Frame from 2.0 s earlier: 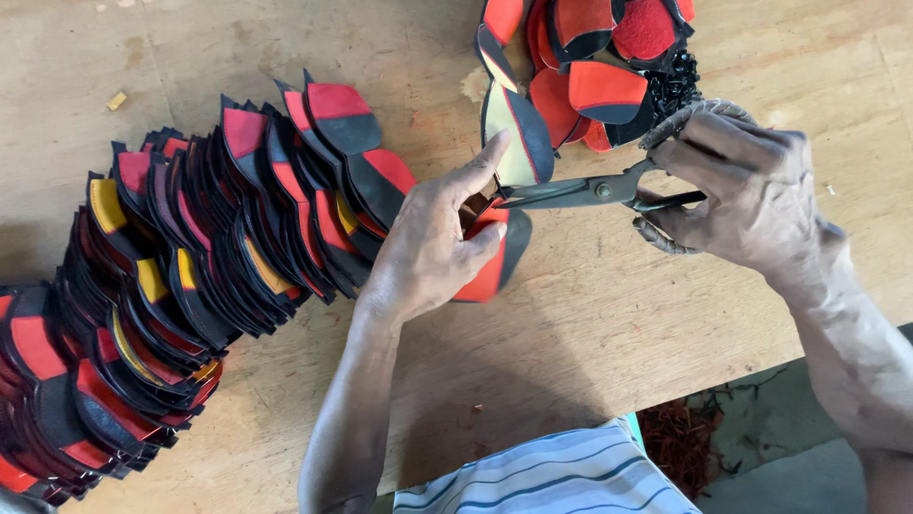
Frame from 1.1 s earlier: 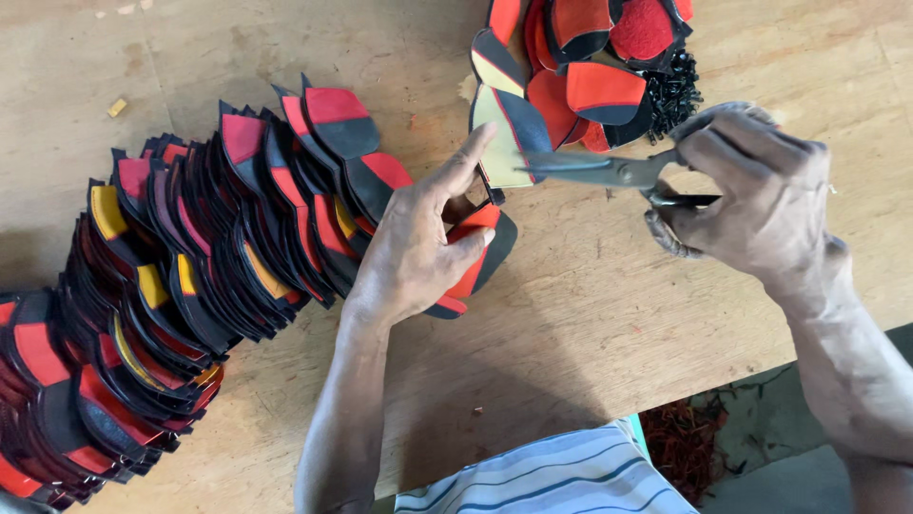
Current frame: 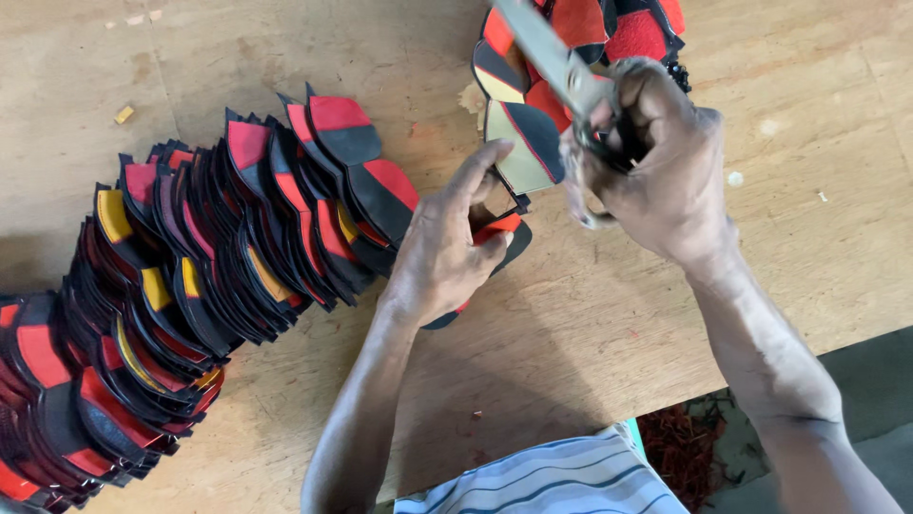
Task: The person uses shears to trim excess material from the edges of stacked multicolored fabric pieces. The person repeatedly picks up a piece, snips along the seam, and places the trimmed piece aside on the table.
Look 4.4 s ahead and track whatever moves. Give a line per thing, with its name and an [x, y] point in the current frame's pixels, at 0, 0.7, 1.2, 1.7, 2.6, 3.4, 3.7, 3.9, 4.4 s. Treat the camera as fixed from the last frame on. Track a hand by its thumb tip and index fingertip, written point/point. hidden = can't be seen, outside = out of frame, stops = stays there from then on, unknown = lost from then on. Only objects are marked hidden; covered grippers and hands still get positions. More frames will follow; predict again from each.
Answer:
metal shears with wrapped handles: [579, 86] [618, 113] [630, 139] [619, 148] [590, 193] [583, 194] [620, 159] [607, 109] [633, 233]
red and black two-lobed fabric piece: [492, 250] [487, 257] [476, 256] [464, 267] [460, 271] [462, 269] [465, 268] [488, 272] [453, 263]
linked strip of yellow, red and black fabric pieces: [521, 137] [524, 143] [503, 140] [508, 146] [498, 149] [498, 148] [504, 149] [521, 158] [487, 135]
left hand: [505, 239]/[498, 141] [499, 242]/[505, 143] [491, 236]/[489, 142] [483, 195]/[481, 193] [469, 187]/[467, 197] [474, 188]/[467, 202] [469, 182]/[468, 192] [496, 195]/[488, 203] [482, 245]/[472, 140]
right hand: [575, 141]/[600, 123] [593, 152]/[629, 153] [613, 180]/[652, 161] [607, 198]/[639, 176] [637, 208]/[640, 171] [631, 213]/[634, 176] [605, 195]/[613, 188] [557, 168]/[567, 167] [627, 276]/[634, 245]

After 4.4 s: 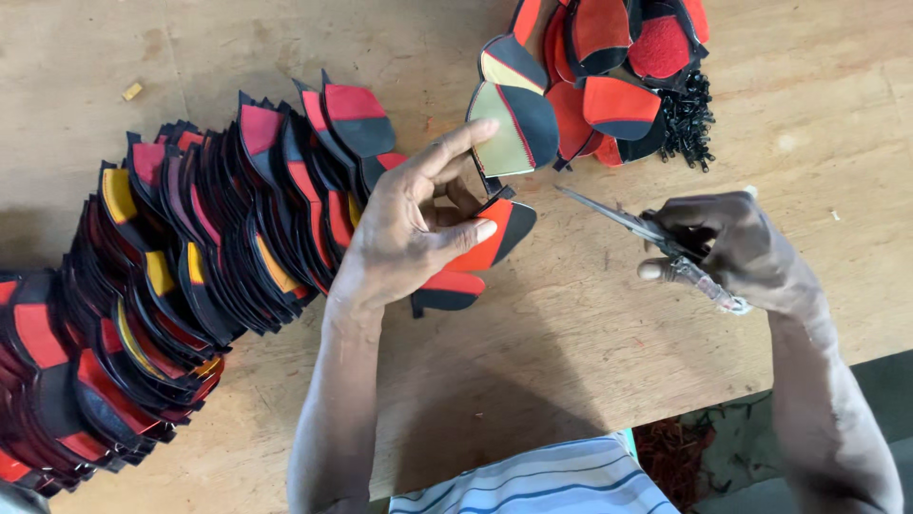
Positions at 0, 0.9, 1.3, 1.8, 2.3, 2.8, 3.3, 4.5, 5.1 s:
metal shears with wrapped handles: [649, 233] [609, 222] [667, 126] [552, 193] [527, 223] [527, 288] [610, 168] [623, 151] [611, 136]
red and black two-lobed fabric piece: [474, 254] [512, 264] [561, 318] [377, 202] [325, 123] [352, 167] stops
linked strip of yellow, red and black fabric pieces: [511, 123] [537, 131] [575, 163] [524, 210] [519, 200] [481, 249] [534, 224] [481, 207] [517, 206]
left hand: [498, 236]/[495, 127] [504, 244]/[514, 134] [552, 291]/[563, 171] [364, 109]/[328, 50] [378, 177]/[370, 121] [492, 214]/[491, 145] [494, 222]/[523, 139] [455, 200]/[491, 111] [484, 218]/[500, 120]
right hand: [640, 277]/[649, 245] [611, 265]/[629, 234] [644, 174]/[621, 185] [531, 248]/[526, 216] [528, 265]/[534, 230] [552, 319]/[532, 288] [552, 218]/[577, 197] [559, 217]/[589, 186] [543, 210]/[566, 183]

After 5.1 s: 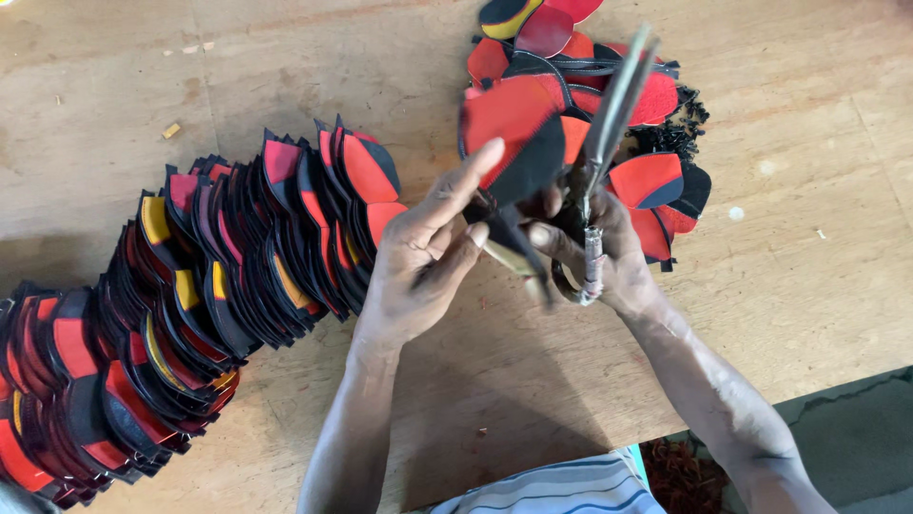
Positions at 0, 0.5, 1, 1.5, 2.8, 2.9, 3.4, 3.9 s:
metal shears with wrapped handles: [589, 168] [668, 149] [614, 185] [587, 189] [556, 213] [552, 230] [594, 155] [564, 160]
linked strip of yellow, red and black fabric pieces: [509, 228] [534, 247] [487, 237] [497, 237] [487, 232] [485, 236] [509, 228] [504, 251]
left hand: [480, 238]/[490, 154] [476, 254]/[461, 144] [502, 229]/[451, 132] [473, 197]/[456, 141] [460, 211]/[450, 132] [465, 215]/[455, 133] [495, 223]/[451, 134] [479, 230]/[466, 143]
right hand: [534, 233]/[553, 210] [614, 164]/[653, 161] [551, 261]/[585, 217] [520, 245]/[556, 217] [510, 259]/[549, 226] [506, 272]/[541, 236] [534, 237]/[560, 199] [512, 235]/[542, 213]

